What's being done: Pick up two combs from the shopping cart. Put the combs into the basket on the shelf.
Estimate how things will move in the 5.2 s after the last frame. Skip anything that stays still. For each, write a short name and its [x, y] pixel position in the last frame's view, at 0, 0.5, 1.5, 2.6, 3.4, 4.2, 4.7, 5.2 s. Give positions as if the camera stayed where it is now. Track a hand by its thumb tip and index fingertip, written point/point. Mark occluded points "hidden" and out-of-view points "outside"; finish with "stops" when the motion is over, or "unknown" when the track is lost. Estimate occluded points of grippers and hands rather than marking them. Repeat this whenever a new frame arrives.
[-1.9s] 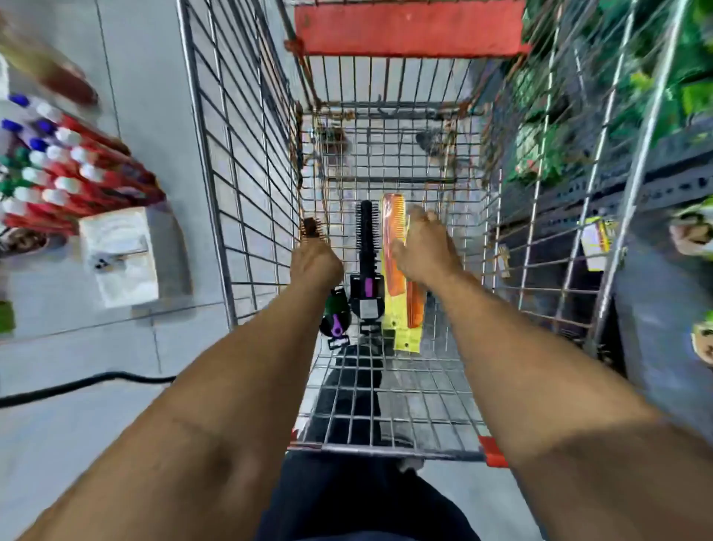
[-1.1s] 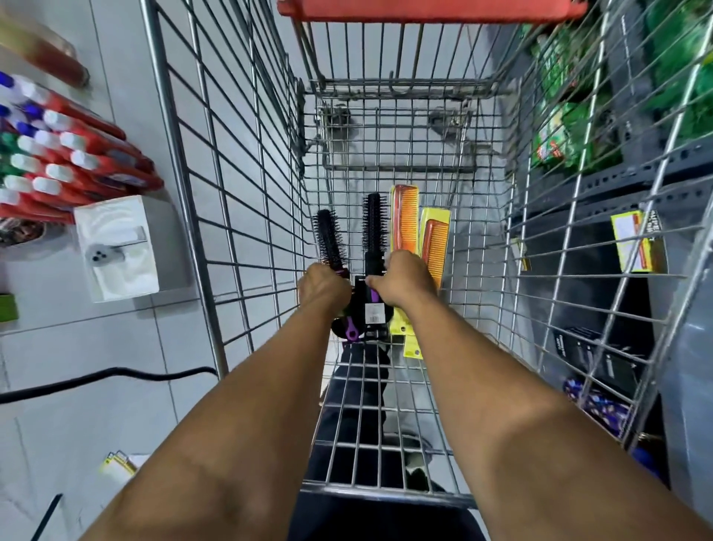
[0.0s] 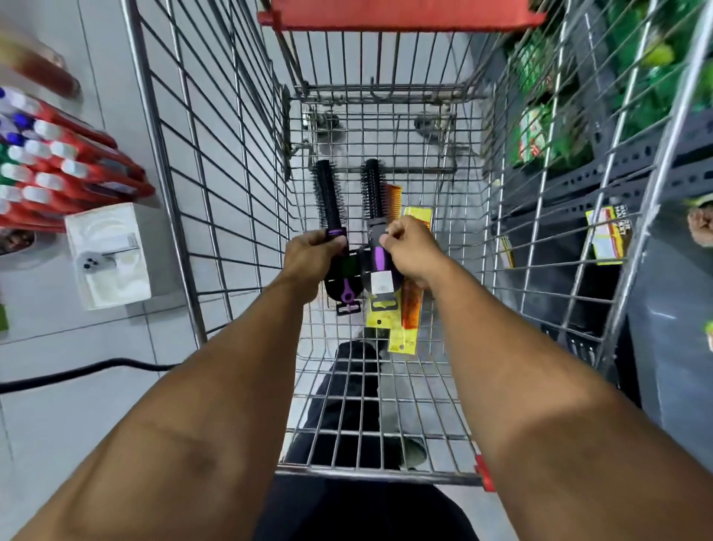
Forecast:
round hairbrush with purple handle and green label: [336, 236] [365, 172] hidden hidden hidden hidden hidden hidden
round hairbrush with purple handle and white sticker: [378, 233] [433, 175] hidden hidden hidden hidden hidden hidden
left hand: [344, 243]/[345, 240] [376, 183]/[375, 186] unknown
right hand: [385, 234]/[386, 234] [435, 189]/[444, 168] unknown

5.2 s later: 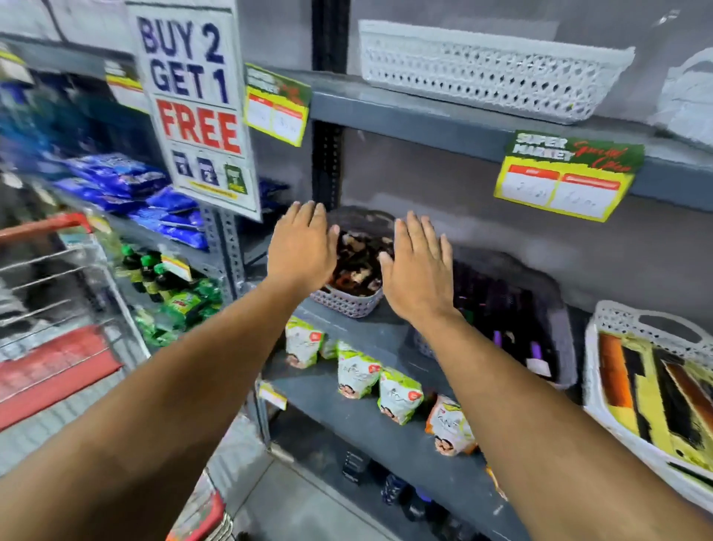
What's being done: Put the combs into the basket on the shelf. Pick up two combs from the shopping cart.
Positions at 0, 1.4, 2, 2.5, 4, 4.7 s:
orange comb in yellow pack: [119, 533] [119, 533] [119, 533] [125, 528] [46, 386] [253, 287]
orange comb on wider yellow card: [153, 530] [153, 530] [153, 530] [152, 529] [110, 371] [318, 290]
left hand: [332, 226]/[314, 208] [38, 490]/[20, 516] [110, 521]/[101, 535] [119, 539]/outside [44, 388]/[39, 389] [247, 281]/[244, 280]
right hand: [385, 254]/[401, 220] [98, 479]/[112, 442] [133, 524]/[161, 494] [142, 526]/[159, 500] [114, 353]/[118, 349] [327, 262]/[314, 262]

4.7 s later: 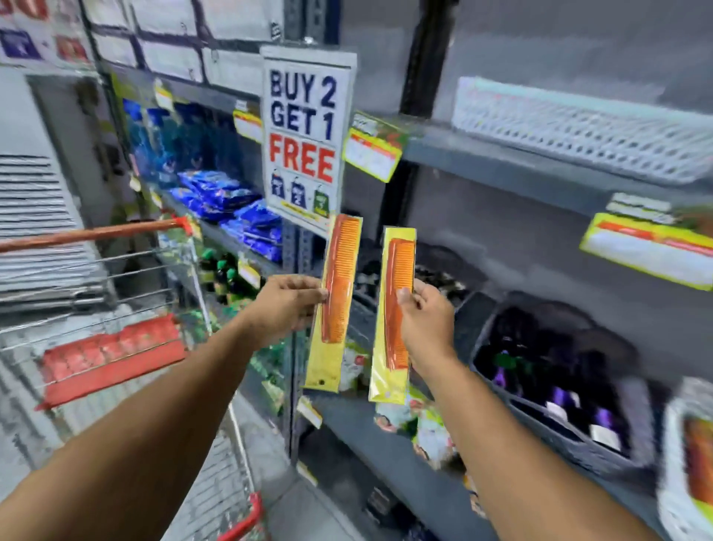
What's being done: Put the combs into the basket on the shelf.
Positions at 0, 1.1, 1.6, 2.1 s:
orange comb in yellow pack: [334, 302] outside outside outside
orange comb on wider yellow card: [393, 315] outside outside outside
left hand: [328, 296]/[327, 295] outside outside outside
right hand: [403, 290]/[392, 288] outside outside outside

